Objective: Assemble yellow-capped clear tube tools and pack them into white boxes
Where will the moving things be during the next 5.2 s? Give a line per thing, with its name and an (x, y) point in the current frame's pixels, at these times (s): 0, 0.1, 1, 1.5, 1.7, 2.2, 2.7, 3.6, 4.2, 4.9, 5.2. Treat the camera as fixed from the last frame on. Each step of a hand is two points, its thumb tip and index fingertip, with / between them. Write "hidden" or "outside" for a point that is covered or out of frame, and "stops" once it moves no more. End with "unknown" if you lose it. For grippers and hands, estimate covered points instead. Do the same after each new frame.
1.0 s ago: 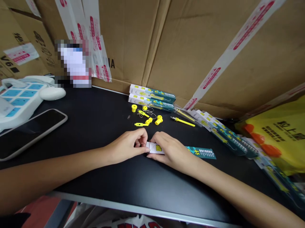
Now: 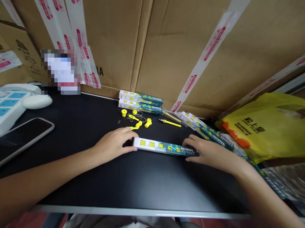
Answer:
long white and teal box: (165, 148) (160, 141) (146, 121) (140, 99) stops
yellow rod with spring: (171, 123) (171, 123) (171, 123) (171, 123) (171, 123) (171, 123) (170, 121) (151, 139) (142, 136) (137, 135) (137, 141)
left hand: (136, 148)/(138, 140) (133, 139)/(136, 131) (123, 119)/(119, 107) (118, 101)/(120, 95) (118, 102)/(119, 97) (130, 120)/(137, 109) (131, 131)/(136, 131) (140, 133)/(142, 129) (137, 123)/(140, 119) (139, 126)/(133, 126) (136, 141)/(137, 142)
right hand: (186, 157)/(182, 147) (181, 152)/(180, 147) (167, 132)/(174, 125) (158, 107)/(161, 102) (157, 108)/(159, 101) (147, 136)/(145, 133) (170, 119)/(171, 120) (150, 136)/(151, 137) (145, 143)/(143, 146) (143, 144)/(148, 143) (142, 141)/(147, 143)

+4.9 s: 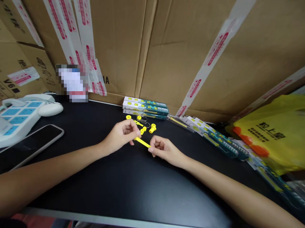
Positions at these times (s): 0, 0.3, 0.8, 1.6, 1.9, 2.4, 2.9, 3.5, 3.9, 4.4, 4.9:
yellow rod with spring: (141, 141) (142, 147) (136, 147) (134, 142) (134, 142) (133, 143) (133, 144) (131, 146) (132, 148) (133, 144) (131, 147)
yellow ring cap: (139, 118) (139, 118) (141, 120) (143, 123) (147, 142) (145, 143) (144, 143) (142, 146) (141, 148) hidden hidden
left hand: (143, 132)/(138, 132) (141, 147)/(142, 148) (137, 148)/(138, 147) (137, 144)/(138, 143) (138, 144)/(139, 144) (138, 145)/(139, 147) (138, 147)/(138, 148) (138, 148)/(138, 149) (138, 150)/(138, 148) (137, 144)/(137, 146) (140, 149)/(140, 149)
right hand: (147, 151)/(153, 150) (147, 147)/(151, 149) (141, 116)/(139, 118) (142, 125)/(142, 123) (148, 142)/(147, 140) (148, 140)/(147, 138) (141, 149)/(146, 145) (140, 152)/(142, 145) (139, 155)/(142, 150) (141, 150)/(144, 147) (141, 148)/(145, 153)

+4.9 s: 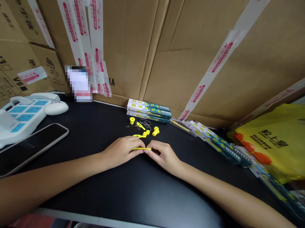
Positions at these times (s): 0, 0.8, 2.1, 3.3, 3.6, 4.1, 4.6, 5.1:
yellow rod with spring: (137, 149) (126, 132) (133, 143) (133, 144) (133, 144) (131, 142) (136, 151) (134, 148)
metal wire hook: (146, 124) (146, 124) hidden (147, 127) (146, 128) (148, 126) (149, 144) (145, 149)
left hand: (144, 151)/(144, 151) (136, 131)/(135, 134) (138, 144)/(137, 146) (138, 145)/(137, 147) (138, 145)/(137, 147) (139, 142)/(138, 145) (146, 153)/(142, 156) (143, 148)/(143, 152)
right hand: (145, 150)/(149, 155) (150, 139)/(148, 137) (149, 125)/(148, 125) (151, 128)/(148, 128) (148, 127)/(144, 128) (146, 121)/(150, 127) (150, 141)/(154, 146) (141, 154)/(148, 154)

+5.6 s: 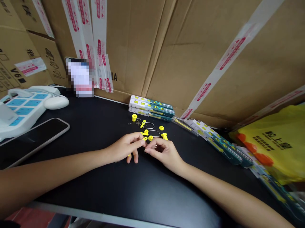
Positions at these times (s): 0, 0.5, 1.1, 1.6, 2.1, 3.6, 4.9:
yellow rod with spring: (134, 149) (131, 148) (137, 144) (138, 148) (141, 149) (143, 149) (143, 150)
left hand: (148, 142)/(144, 147) (147, 137)/(142, 143) (142, 145)/(140, 150) (143, 150)/(141, 156) (142, 151)/(138, 156) (144, 148)/(139, 158) (142, 151)/(140, 157)

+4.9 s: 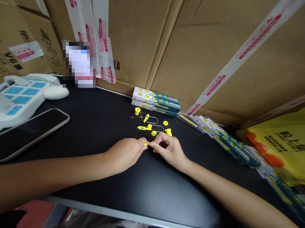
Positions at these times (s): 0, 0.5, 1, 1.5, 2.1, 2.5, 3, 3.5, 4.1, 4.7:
yellow rod with spring: (145, 144) (145, 145) (146, 145) (145, 145) (146, 126) (149, 126) (141, 122) (140, 120) (136, 122) (135, 140)
yellow ring cap: hidden hidden hidden hidden (141, 125) (149, 126) (139, 118) (147, 135) (135, 138) (127, 148)
metal wire hook: hidden hidden hidden hidden hidden hidden (149, 143) (149, 144) (141, 145) (119, 157)
left hand: (145, 146)/(141, 152) (146, 146)/(149, 145) (147, 146)/(150, 144) (151, 147)/(148, 144) (142, 116)/(143, 121) (147, 123)/(148, 120) (139, 113)/(144, 112) (139, 111)/(143, 111) (141, 111)/(140, 113) (149, 130)/(145, 135)
right hand: (149, 146)/(156, 149) (150, 145)/(156, 151) (151, 145)/(156, 149) (152, 145)/(151, 142) (160, 132)/(160, 134) (153, 139)/(155, 138) (148, 144)/(148, 151) (146, 149)/(148, 159) (146, 151)/(142, 136) (161, 134)/(158, 133)

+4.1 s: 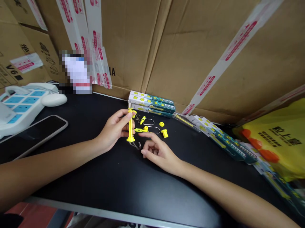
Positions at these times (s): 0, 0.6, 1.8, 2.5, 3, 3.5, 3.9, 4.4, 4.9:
yellow rod with spring: (131, 124) (131, 141) (133, 137) (135, 142) (137, 140) (135, 141) stops
yellow ring cap: (131, 139) (123, 150) (127, 151) (121, 155) hidden hidden hidden hidden hidden
metal wire hook: (136, 146) (116, 159) (121, 162) (112, 164) (106, 167) (104, 169) (104, 170) (104, 171) (103, 173)
flat yellow connector piece: (139, 130) hidden (144, 129) (153, 136) (156, 140) (152, 139) (153, 147) (152, 144) (150, 143)
left hand: (134, 113)/(135, 115) (144, 131)/(140, 137) (141, 126)/(139, 128) (145, 138)/(146, 136) (145, 137)/(142, 142) (146, 138)/(144, 143) (146, 139)/(144, 144) (146, 141)/(144, 144) (146, 142)/(145, 145)
right hand: (142, 152)/(138, 137) (157, 135)/(155, 134) (146, 130)/(144, 130) (151, 139)/(157, 140) (154, 136)/(158, 139) (153, 136)/(152, 140) (150, 139)/(150, 142) (149, 141)/(152, 144) (146, 148)/(153, 149)

